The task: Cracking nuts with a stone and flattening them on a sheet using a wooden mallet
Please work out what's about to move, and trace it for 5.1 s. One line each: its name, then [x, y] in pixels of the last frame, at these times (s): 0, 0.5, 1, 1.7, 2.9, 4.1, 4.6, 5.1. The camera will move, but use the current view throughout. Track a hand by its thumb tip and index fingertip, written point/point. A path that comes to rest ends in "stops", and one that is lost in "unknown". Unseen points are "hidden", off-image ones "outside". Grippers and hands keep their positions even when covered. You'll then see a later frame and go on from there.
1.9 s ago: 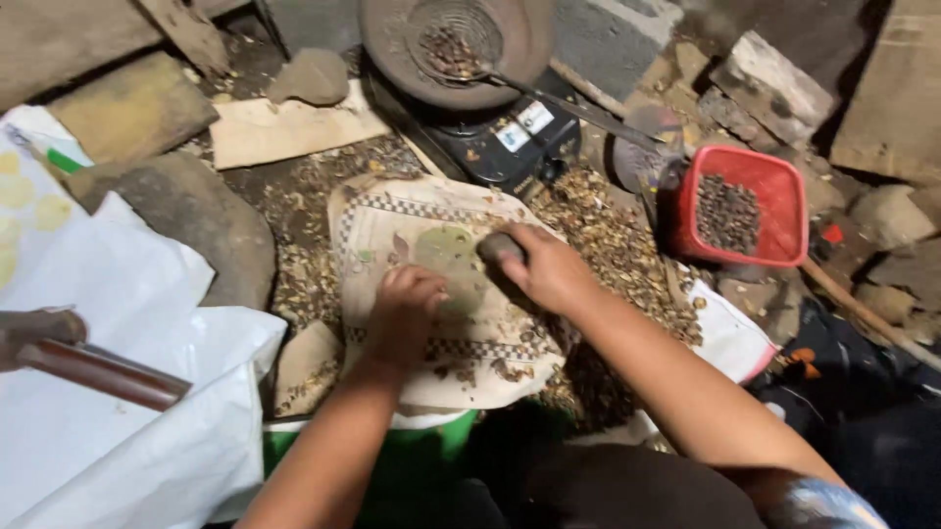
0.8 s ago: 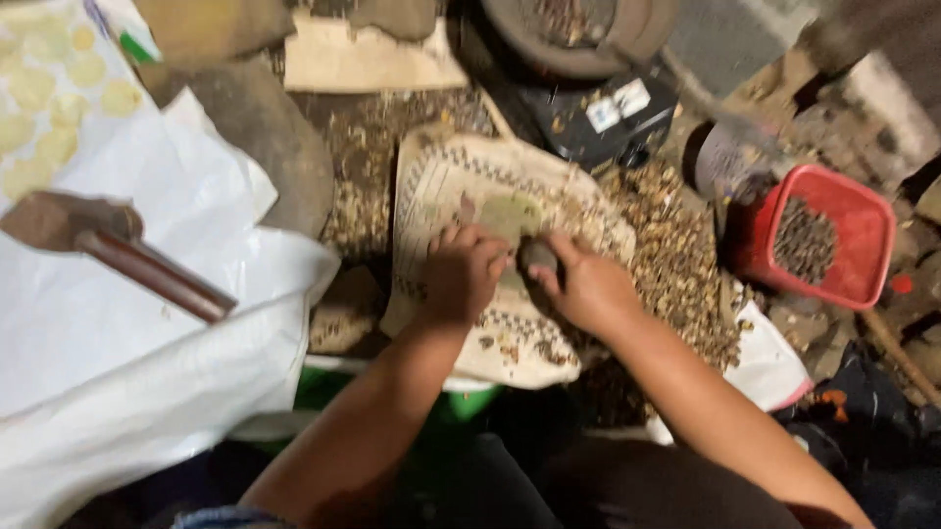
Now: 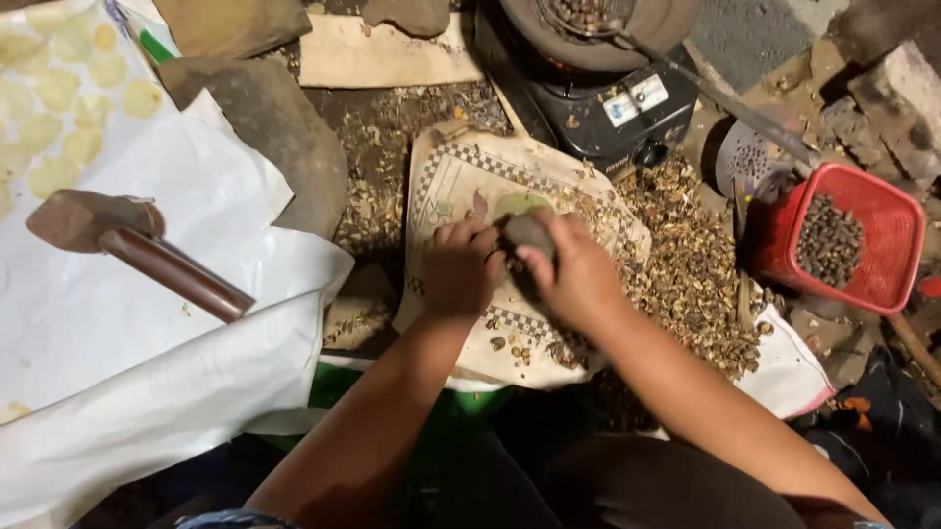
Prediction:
round grey stone: [526, 237] [525, 230] [505, 243] [495, 240] [505, 221] [491, 244] [514, 244] [507, 222]
left hand: [496, 255]/[496, 240] [488, 248]/[488, 232] [482, 250]/[486, 234] [484, 254]/[476, 239] [477, 252]/[474, 244] [475, 244]/[477, 229] [479, 243]/[475, 237] [466, 253]/[463, 245]
right hand: [520, 258]/[531, 227] [525, 247]/[528, 217] [509, 260]/[507, 220] [502, 260]/[502, 224] [504, 244]/[509, 215] [500, 261]/[499, 222] [517, 261]/[526, 228] [504, 242]/[507, 208]

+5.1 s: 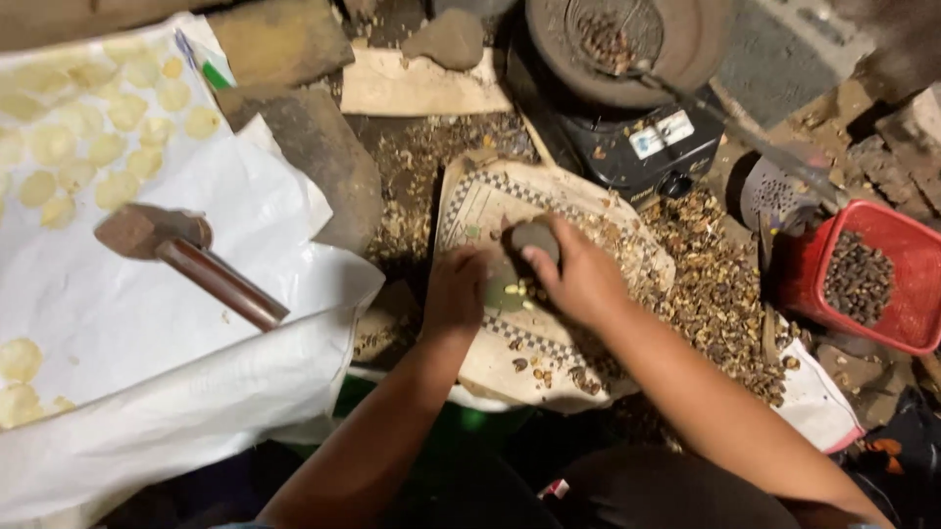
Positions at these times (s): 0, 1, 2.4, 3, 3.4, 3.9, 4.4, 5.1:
round grey stone: [534, 241] [518, 239] [494, 248] [500, 226] [471, 244] [545, 203] [550, 210] [550, 210]
left hand: [491, 269]/[489, 261] [487, 254]/[483, 249] [485, 273]/[464, 234] [483, 262]/[478, 253] [476, 274]/[457, 264] [477, 277]/[484, 261] [478, 337]/[482, 301] [481, 328]/[478, 296]
right hand: [530, 260]/[534, 228] [519, 258]/[523, 226] [496, 264]/[498, 237] [505, 243]/[501, 206] [478, 266]/[472, 234] [530, 251]/[521, 235] [525, 259]/[513, 249] [551, 293]/[547, 281]

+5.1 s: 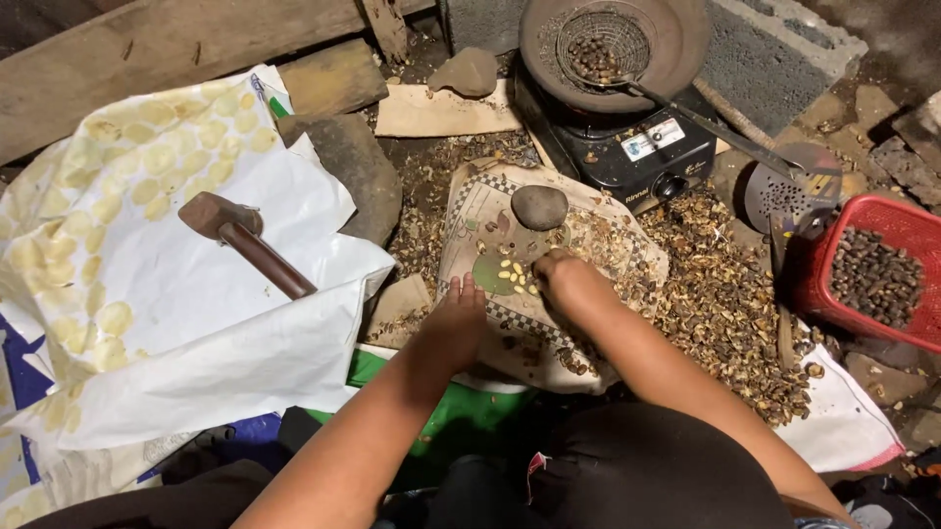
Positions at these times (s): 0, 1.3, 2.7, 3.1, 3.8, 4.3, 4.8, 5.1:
handful of pale nut kernels: [515, 275] [515, 275] [515, 275] [515, 275] [501, 271] [488, 286] [461, 290] [488, 287]
left hand: [480, 316]/[478, 287] [522, 280]/[525, 280] [482, 256]/[490, 246] [487, 251]/[480, 249] [481, 274]/[492, 268] [482, 260]/[496, 266] [459, 264]/[469, 268] [492, 262]/[498, 272]
right hand: [543, 284]/[541, 274] [552, 260]/[553, 259] [519, 249]/[519, 252] [522, 278]/[524, 271] [519, 292]/[518, 288] [527, 264]/[509, 257] [506, 288]/[502, 278] [509, 269]/[499, 251]

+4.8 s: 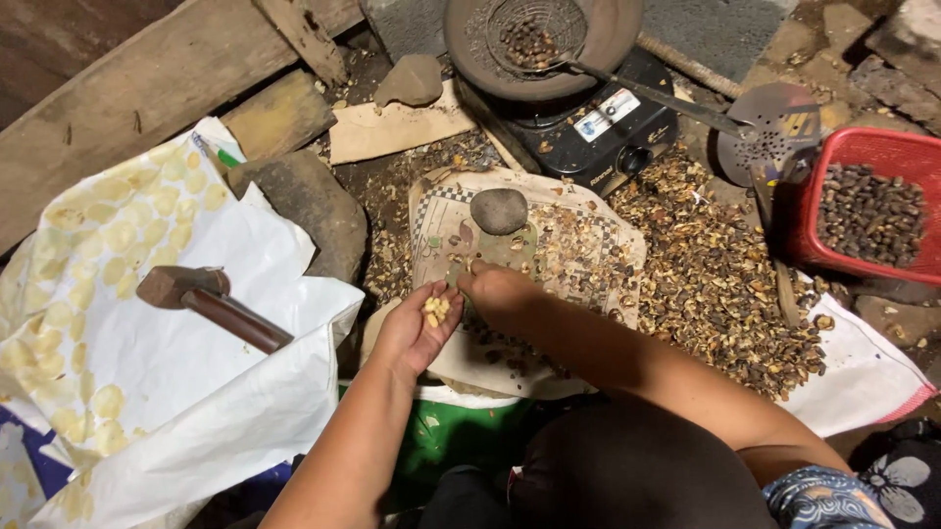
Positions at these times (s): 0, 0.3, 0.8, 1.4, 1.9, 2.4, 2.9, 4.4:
brown wooden mallet: [212, 304] [212, 304] [212, 304] [238, 268] [186, 228] [71, 159] [182, 214] [5, 190]
handful of pale nut kernels: [435, 310] [458, 305] hidden hidden hidden hidden hidden hidden
white plastic sheet with yellow discs: [169, 331] [169, 331] [161, 373] [200, 353] stops
left hand: [428, 284]/[439, 286] [458, 277]/[466, 286] outside [191, 258]/[190, 251] [184, 259]/[178, 253] [200, 251]/[202, 250] [163, 287]/[154, 280] [164, 294]/[144, 271]
right hand: [482, 299]/[474, 289] [466, 289]/[454, 271] [211, 319]/[215, 308] [216, 286]/[250, 264] [179, 233]/[204, 214] [66, 195]/[86, 183] [170, 231]/[206, 212] [19, 239]/[46, 260]

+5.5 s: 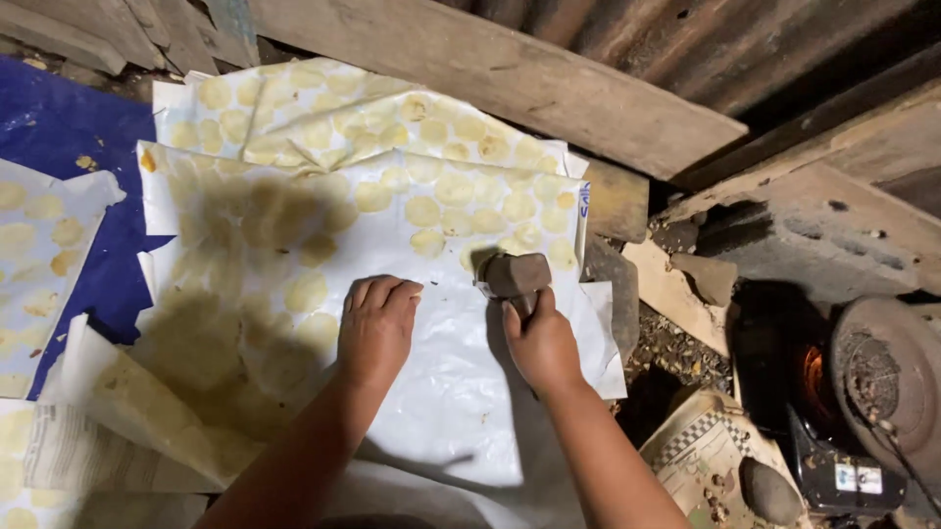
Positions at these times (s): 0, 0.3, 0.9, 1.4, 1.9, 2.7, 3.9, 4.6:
brown wooden mallet: [520, 294] [526, 296] [572, 309] [573, 282] [487, 308] [572, 230] [451, 273] [467, 159]
left hand: [416, 298]/[421, 286] [412, 293]/[412, 284] [453, 304]/[447, 291] [437, 299]/[441, 292] [406, 292]/[408, 286] [429, 278]/[419, 247] [381, 313]/[385, 298] [386, 234]/[371, 209]
right hand: [508, 306]/[538, 300] [508, 311]/[533, 299] [523, 302]/[519, 292] [550, 300]/[554, 322] [473, 321]/[500, 319] [522, 255]/[520, 283] [442, 304]/[468, 302] [455, 190]/[479, 213]

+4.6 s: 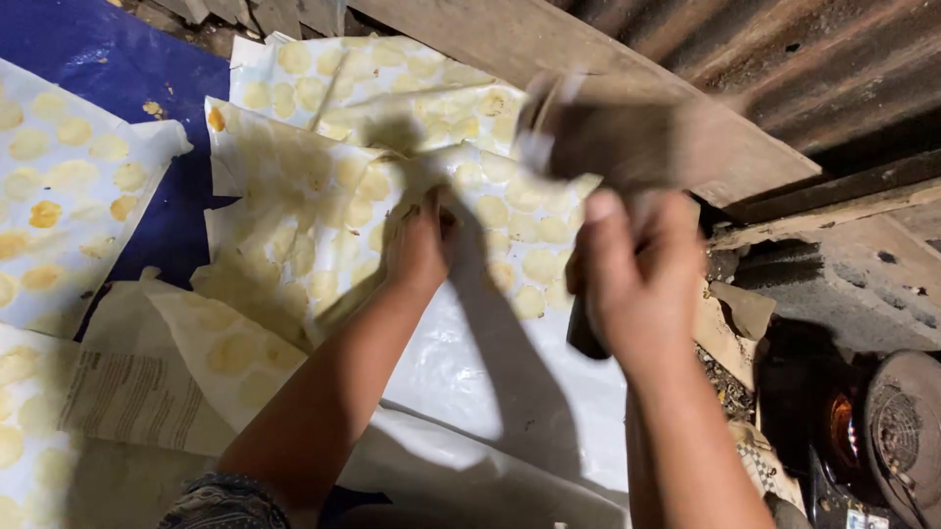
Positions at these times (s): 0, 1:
brown wooden mallet: [615, 176] [605, 143]
right hand: [596, 205]/[613, 231] [558, 178]/[568, 181]

